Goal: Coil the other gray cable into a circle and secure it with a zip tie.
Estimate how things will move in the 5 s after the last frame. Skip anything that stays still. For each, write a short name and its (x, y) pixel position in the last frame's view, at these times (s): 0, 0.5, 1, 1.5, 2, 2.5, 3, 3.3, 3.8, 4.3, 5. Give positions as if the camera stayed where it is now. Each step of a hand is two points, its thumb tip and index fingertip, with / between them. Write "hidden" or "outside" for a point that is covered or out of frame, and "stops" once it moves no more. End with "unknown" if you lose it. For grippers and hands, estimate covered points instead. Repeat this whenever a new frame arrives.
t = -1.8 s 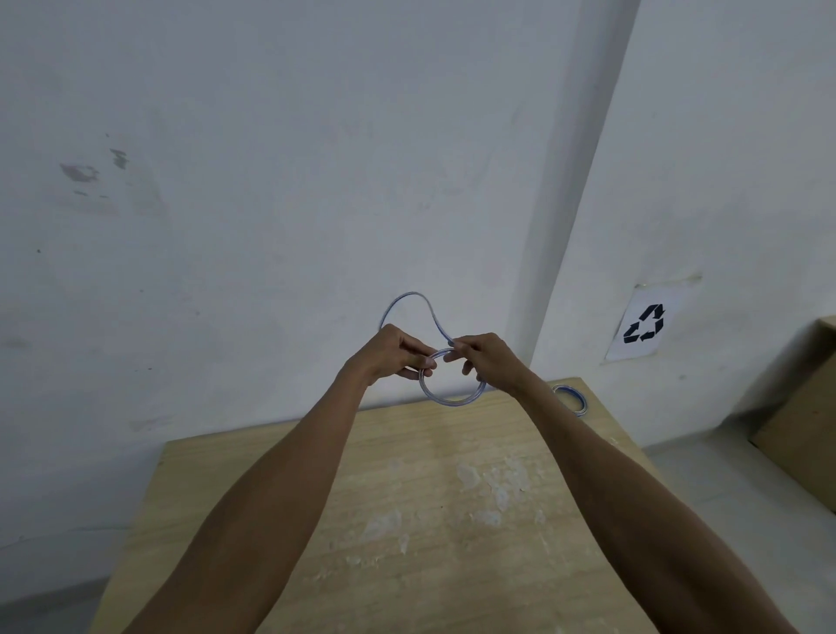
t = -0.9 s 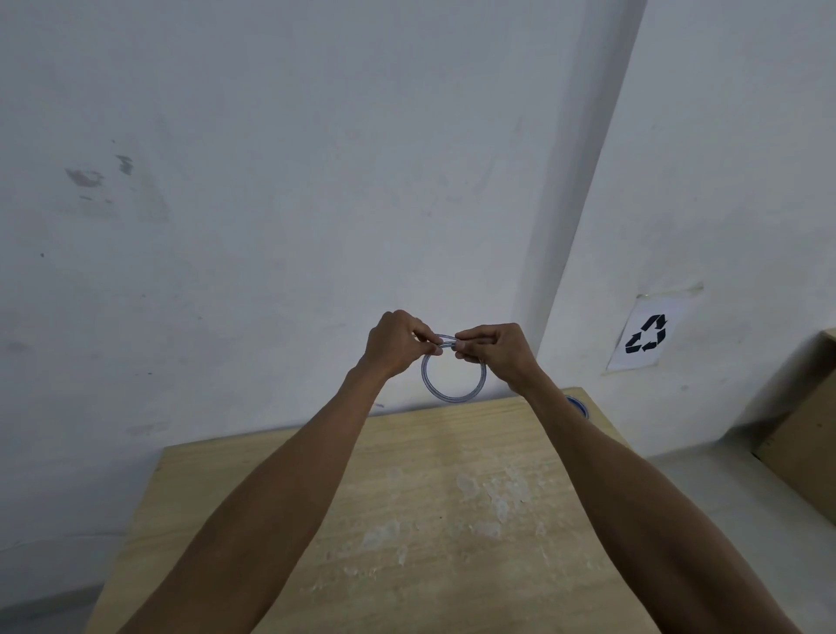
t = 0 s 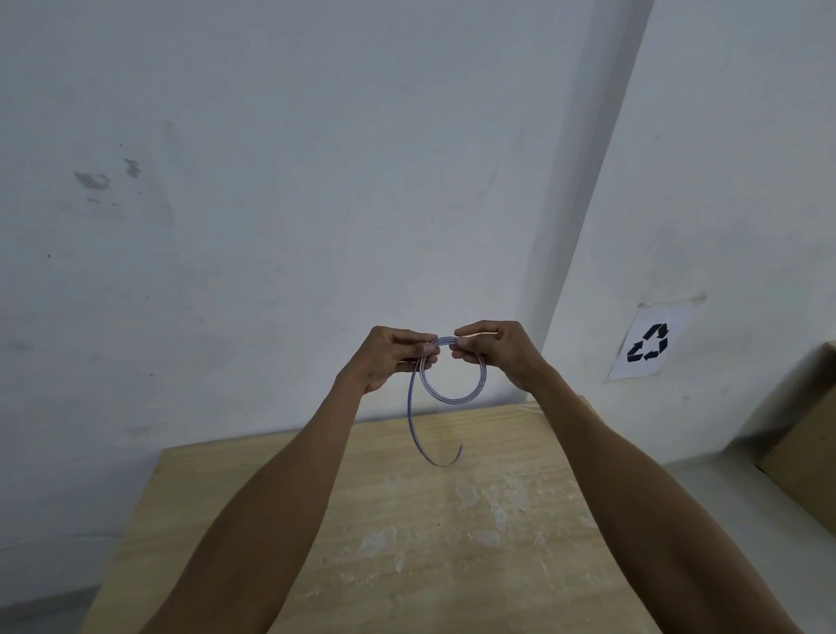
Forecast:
gray cable: (451, 376) (443, 382) (423, 318) (428, 349) (425, 355) (428, 361) (439, 371) (442, 368) (448, 371) (448, 360) (449, 350)
left hand: (432, 351)/(435, 343) (431, 358)/(432, 346) (401, 317)/(393, 309) (405, 345)/(402, 334) (407, 345)/(405, 335) (411, 344)/(412, 334) (429, 348)/(432, 337) (435, 342)/(432, 331) (434, 346)/(437, 333) (436, 339)/(436, 317) (427, 357)/(426, 330)
right hand: (460, 343)/(457, 338) (454, 356)/(455, 348) (438, 391)/(448, 400) (463, 352)/(466, 334) (460, 351)/(449, 334) (455, 336)/(447, 332) (451, 338)/(446, 333) (458, 341)/(452, 337) (466, 341)/(458, 338) (466, 339)/(462, 331) (472, 337)/(469, 332)

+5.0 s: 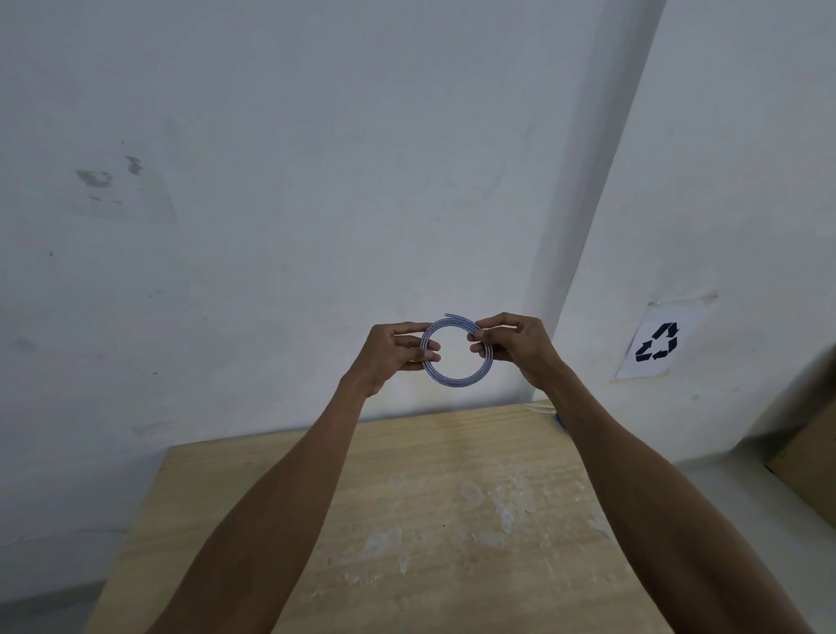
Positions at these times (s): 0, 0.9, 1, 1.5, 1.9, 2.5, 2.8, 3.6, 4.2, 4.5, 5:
gray cable: (456, 350) (454, 367) (454, 368) (471, 375) (482, 382) (507, 383) (520, 383) (591, 432) (619, 473) (627, 478) (617, 488)
white zip tie: hidden hidden hidden hidden hidden hidden (652, 573) (652, 573) (650, 558) (656, 564) (662, 545)
left hand: (433, 357)/(432, 330) (439, 347)/(439, 328) (443, 349)/(440, 332) (461, 354)/(459, 343) (472, 357)/(470, 350) (495, 359)/(494, 351) (508, 359)/(508, 353) (580, 408)/(573, 405) (607, 450)/(600, 446) (617, 455)/(609, 451) (608, 464)/(601, 459)
right hand: (479, 337)/(477, 332) (475, 346)/(467, 334) (474, 347)/(467, 335) (489, 357)/(488, 346) (504, 375)/(497, 353) (528, 366)/(521, 351) (540, 367)/(533, 351) (641, 424)/(627, 428) (661, 600)/(653, 595) (662, 607)/(655, 601) (656, 558)/(654, 544)

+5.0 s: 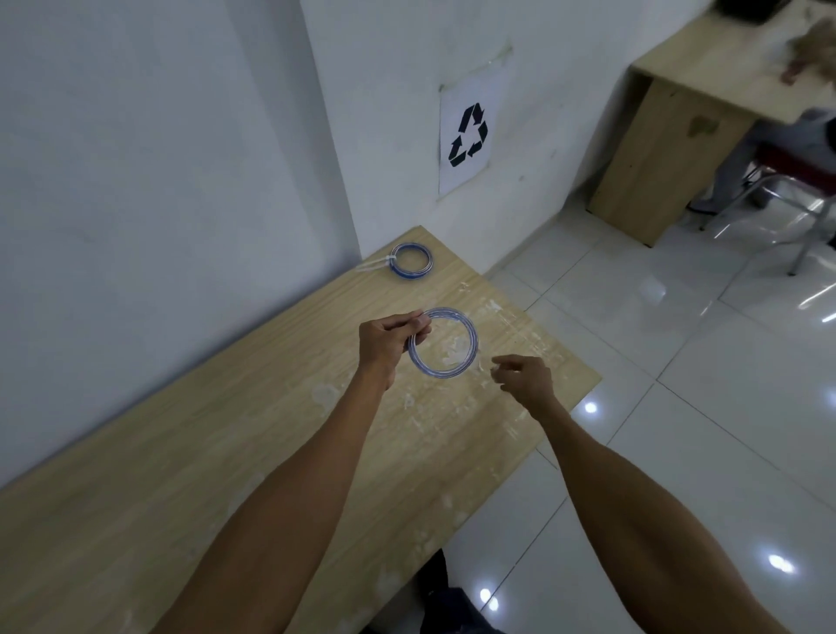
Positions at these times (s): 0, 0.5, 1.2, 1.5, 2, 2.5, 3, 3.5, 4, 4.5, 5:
gray cable: (443, 342) (385, 348) (282, 358) (264, 358) (216, 343) (211, 353) (218, 351) (216, 352) (212, 347) (203, 350) (208, 353)
white zip tie: (498, 367) (420, 292) (255, 337) (233, 336) (161, 333) (171, 327) (170, 319) (159, 313) (154, 306) (145, 309) (148, 312)
left hand: (427, 323)/(422, 318) (365, 318)/(365, 309) (248, 333)/(251, 328) (233, 329)/(231, 321) (185, 310)/(182, 304) (180, 316)/(178, 307) (172, 313)/(170, 300) (166, 307)/(165, 298) (161, 304)/(147, 273) (153, 301)/(140, 271) (155, 305)/(150, 277)
right hand: (497, 377)/(494, 364) (427, 297)/(430, 295) (249, 300)/(268, 306) (234, 288)/(239, 297) (188, 343)/(183, 327) (177, 312)/(178, 308) (172, 297)/(183, 297) (168, 291)/(169, 284) (161, 280)/(160, 268) (153, 283)/(146, 272) (153, 287)/(157, 285)

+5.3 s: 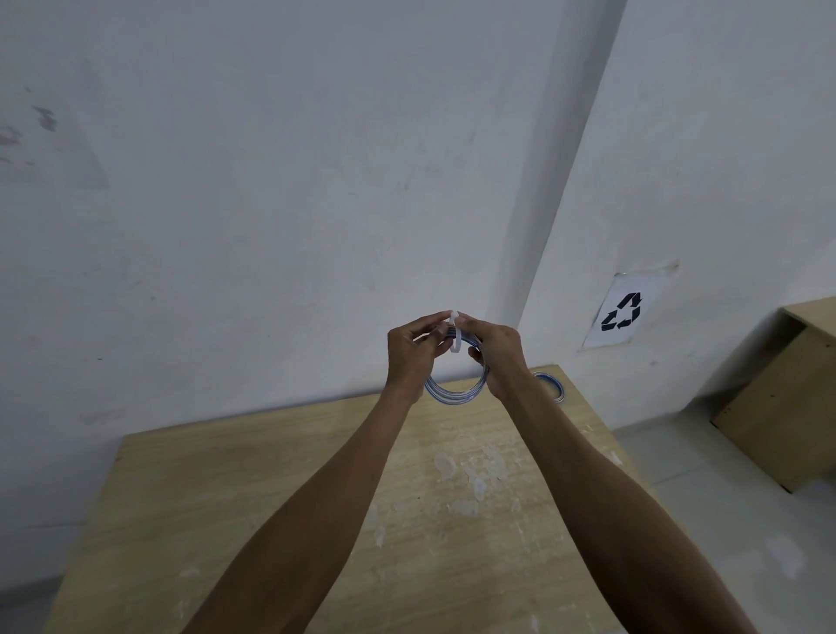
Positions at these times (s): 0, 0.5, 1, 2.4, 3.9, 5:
gray cable: (456, 370) (449, 375) (448, 373) (423, 357) (435, 364) (432, 365)
white zip tie: (456, 332) (451, 336) (448, 333) (413, 323) (430, 328) (430, 328)
left hand: (443, 330)/(447, 317) (439, 334)/(445, 320) (438, 331)/(440, 319) (407, 327)/(411, 319) (421, 331)/(425, 328) (419, 329)/(425, 325)
right hand: (457, 318)/(454, 320) (454, 321)/(449, 321) (451, 330)/(442, 328) (447, 343)/(440, 348) (448, 339)/(449, 329) (448, 310)/(443, 327)

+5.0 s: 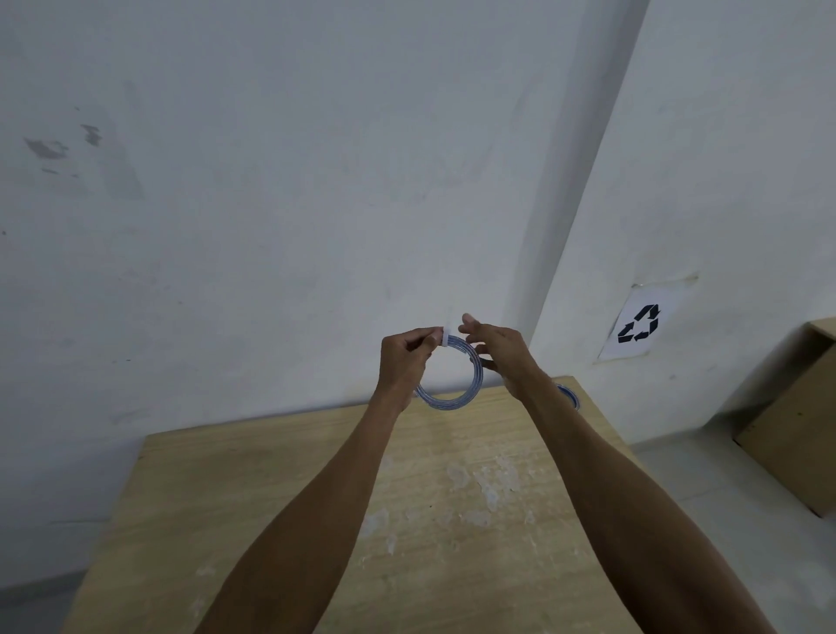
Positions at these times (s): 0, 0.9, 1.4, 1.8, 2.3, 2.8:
gray cable: (447, 373) (443, 370) (451, 346) (515, 368) (566, 390) (561, 395)
white zip tie: (445, 336) (441, 336) (449, 316) (510, 342) (552, 373) (548, 379)
left hand: (434, 337)/(440, 333) (430, 333)/(435, 332) (433, 357)/(431, 354) (498, 378)/(492, 370) (556, 392)/(547, 391) (552, 395)/(544, 393)
right hand: (463, 319)/(458, 335) (450, 343)/(444, 343) (474, 364)/(471, 356) (535, 384)/(537, 378) (583, 397)/(588, 396) (580, 399)/(578, 396)

